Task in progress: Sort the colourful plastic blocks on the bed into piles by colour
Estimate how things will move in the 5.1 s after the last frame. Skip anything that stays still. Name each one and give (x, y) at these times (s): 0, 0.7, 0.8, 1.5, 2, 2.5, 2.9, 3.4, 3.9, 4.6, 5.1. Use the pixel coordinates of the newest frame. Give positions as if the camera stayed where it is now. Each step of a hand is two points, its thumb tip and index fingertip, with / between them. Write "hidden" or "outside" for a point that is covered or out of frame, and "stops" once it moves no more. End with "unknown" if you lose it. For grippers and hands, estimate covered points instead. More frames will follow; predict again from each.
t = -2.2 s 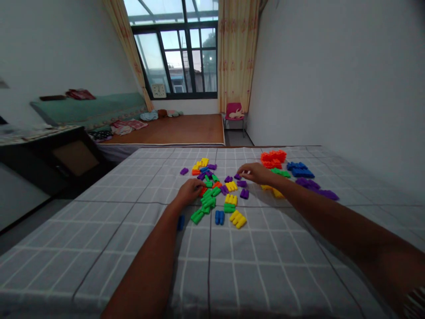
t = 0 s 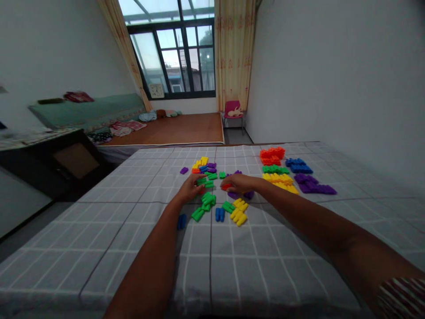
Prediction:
orange plastic block: (226, 188) (270, 151) (269, 152) hidden hidden hidden hidden hidden hidden hidden hidden
orange plastic block: (201, 190) (201, 190) (201, 190) (201, 190) (201, 190) (201, 193) (214, 186) (224, 182) (221, 180) (237, 167) (272, 155)
left hand: (203, 186)/(205, 178) (205, 188)/(204, 186) (205, 188)/(204, 186) (209, 181)/(211, 174) (197, 186)/(198, 181) (202, 198)/(205, 191) (217, 184)/(215, 179) (220, 185)/(220, 180) (221, 184)/(220, 177) (220, 185)/(218, 180) (217, 186)/(217, 183)
right hand: (228, 191)/(221, 187) (271, 153)/(271, 154) (270, 154)/(270, 154) (232, 173)/(228, 171) (229, 176)/(227, 176) (231, 186)/(225, 184) (225, 190)/(219, 181) (229, 181)/(229, 181) (223, 186)/(225, 182) (241, 173)/(238, 163) (274, 160)/(271, 155)

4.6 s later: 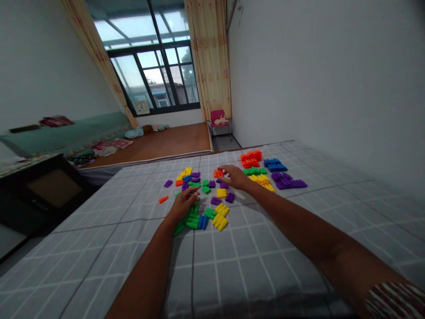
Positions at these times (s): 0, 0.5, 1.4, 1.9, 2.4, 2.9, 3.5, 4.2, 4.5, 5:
orange plastic block: (218, 174) (252, 158) hidden hidden hidden hidden hidden hidden hidden hidden
orange plastic block: (179, 183) (179, 183) (179, 183) (179, 183) (179, 183) (176, 183) (166, 209) stops
yellow plastic block: (220, 222) (220, 222) (220, 222) (220, 222) (220, 222) (220, 222) (220, 222) (220, 222) (220, 222) (224, 208)
purple plastic block: (168, 183) (168, 183) (168, 183) (168, 183) (168, 183) (174, 192) (181, 203) (175, 203) (173, 204) (168, 204)
blue plastic block: (203, 222) (203, 222) (203, 222) (203, 222) (203, 222) (203, 222) (203, 222) (203, 222) (203, 222) (201, 231)
bunch of green plastic blocks: (191, 219) (191, 219) (191, 219) (191, 219) (191, 219) (191, 219) (191, 219) (191, 219) (191, 219) (201, 211)
bunch of yellow plastic blocks: (185, 174) (185, 174) (185, 174) (185, 174) (185, 174) (185, 174) (189, 172) (200, 188) (196, 194) (180, 191)
left hand: (200, 193)/(201, 189) (198, 194)/(200, 191) (169, 201)/(171, 194) (180, 200)/(185, 196) (190, 197)/(194, 192) (174, 188)/(178, 183) (193, 175)/(193, 171) (200, 194)/(203, 187) (195, 196)/(201, 190) (206, 222)/(211, 208)
right hand: (222, 178)/(218, 170) (253, 162)/(251, 158) (213, 208)/(207, 200) (215, 201)/(212, 201) (218, 193)/(213, 191) (221, 190)/(215, 189) (221, 191)/(215, 191) (221, 191)/(215, 191) (215, 209)/(207, 204) (214, 199)/(210, 196)

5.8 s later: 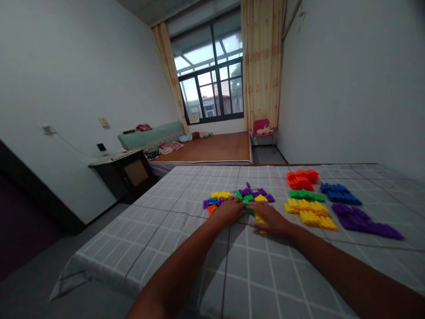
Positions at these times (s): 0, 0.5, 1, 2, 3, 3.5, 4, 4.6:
yellow plastic block: hidden (259, 211) (252, 204) (253, 206) (253, 206) (251, 205) (256, 202) (313, 196)
bunch of green plastic blocks: (244, 204) (241, 206) (239, 209) (229, 212) stops
left hand: (245, 212)/(244, 209) (238, 207)/(243, 203) (236, 204)/(241, 200) (216, 199)/(219, 197) (210, 197)/(213, 195) stops
right hand: (253, 222)/(248, 208) (255, 214)/(252, 210) (252, 207)/(247, 203) (255, 201)/(249, 199) (267, 192)/(263, 191) (251, 212)/(243, 204) (256, 210)/(249, 200) (305, 199)/(304, 189)

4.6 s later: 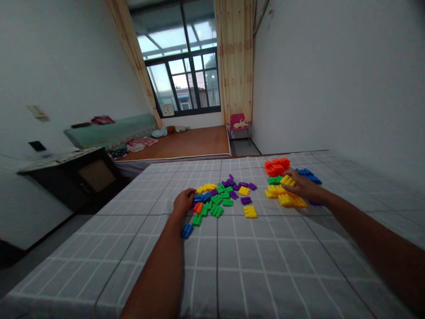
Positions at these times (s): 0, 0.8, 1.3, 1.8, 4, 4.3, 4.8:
yellow plastic block: (288, 182) (295, 191) (297, 196) (289, 190) hidden hidden hidden
left hand: (192, 194)/(195, 192) (191, 196)/(195, 192) (191, 195)/(195, 192) (192, 195)/(195, 192) (202, 195)/(203, 193) stops
right hand: (282, 184)/(281, 176) (298, 195)/(293, 186) (299, 201)/(296, 195) (294, 195)/(299, 197) (248, 205)/(242, 204) (247, 196)/(247, 194) (252, 206)/(243, 202)

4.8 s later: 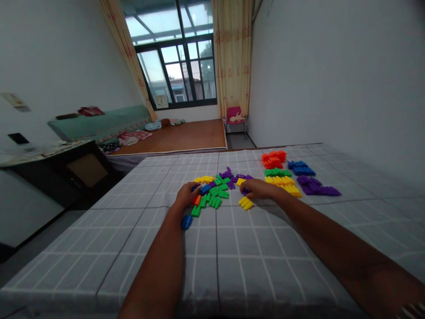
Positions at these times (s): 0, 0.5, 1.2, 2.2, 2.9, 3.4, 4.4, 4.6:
purple plastic block: (246, 191) (311, 169) (309, 170) hidden hidden hidden hidden hidden
purple plastic block: hidden hidden hidden (221, 174) (214, 182) (215, 187) (324, 173) (323, 179)
left hand: (200, 188)/(201, 185) (200, 186)/(200, 184) (200, 185)/(201, 186) (199, 185)/(201, 182) (213, 185)/(214, 181) (213, 185)/(213, 184) (199, 180)/(197, 181) (200, 180)/(198, 181)
right hand: (249, 198)/(241, 193) (312, 174)/(302, 167) (309, 174)/(299, 167) (223, 179)/(222, 176) (218, 187)/(212, 175) (217, 193)/(212, 183) (328, 176)/(320, 171) (329, 182)/(318, 176)

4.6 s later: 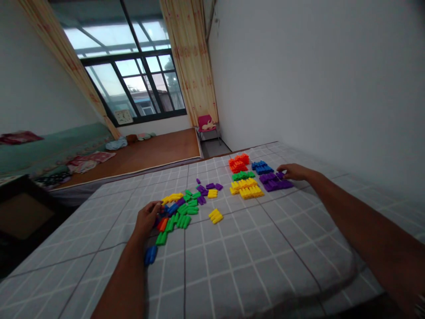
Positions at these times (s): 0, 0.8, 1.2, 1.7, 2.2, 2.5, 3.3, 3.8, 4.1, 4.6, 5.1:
purple plastic block: (180, 202) (180, 202) (180, 202) (180, 202) (180, 202) (180, 202) (175, 207) (186, 200) (204, 183) (266, 162) (280, 166)
left hand: (163, 203)/(163, 204) (161, 206)/(163, 206) (162, 207)/(165, 207) (162, 208)/(165, 208) (162, 207)/(165, 206) (161, 206)/(165, 205) (172, 212)/(175, 207) (169, 213)/(173, 206) stops
right hand: (284, 177)/(276, 173) (205, 201)/(198, 201) (198, 202)/(192, 203) (202, 205)/(193, 200) (204, 201)/(200, 201) (206, 191)/(202, 191) (180, 207)/(175, 208) (188, 204)/(183, 198) (205, 189)/(203, 182) (265, 167)/(264, 160) (277, 169)/(275, 163)

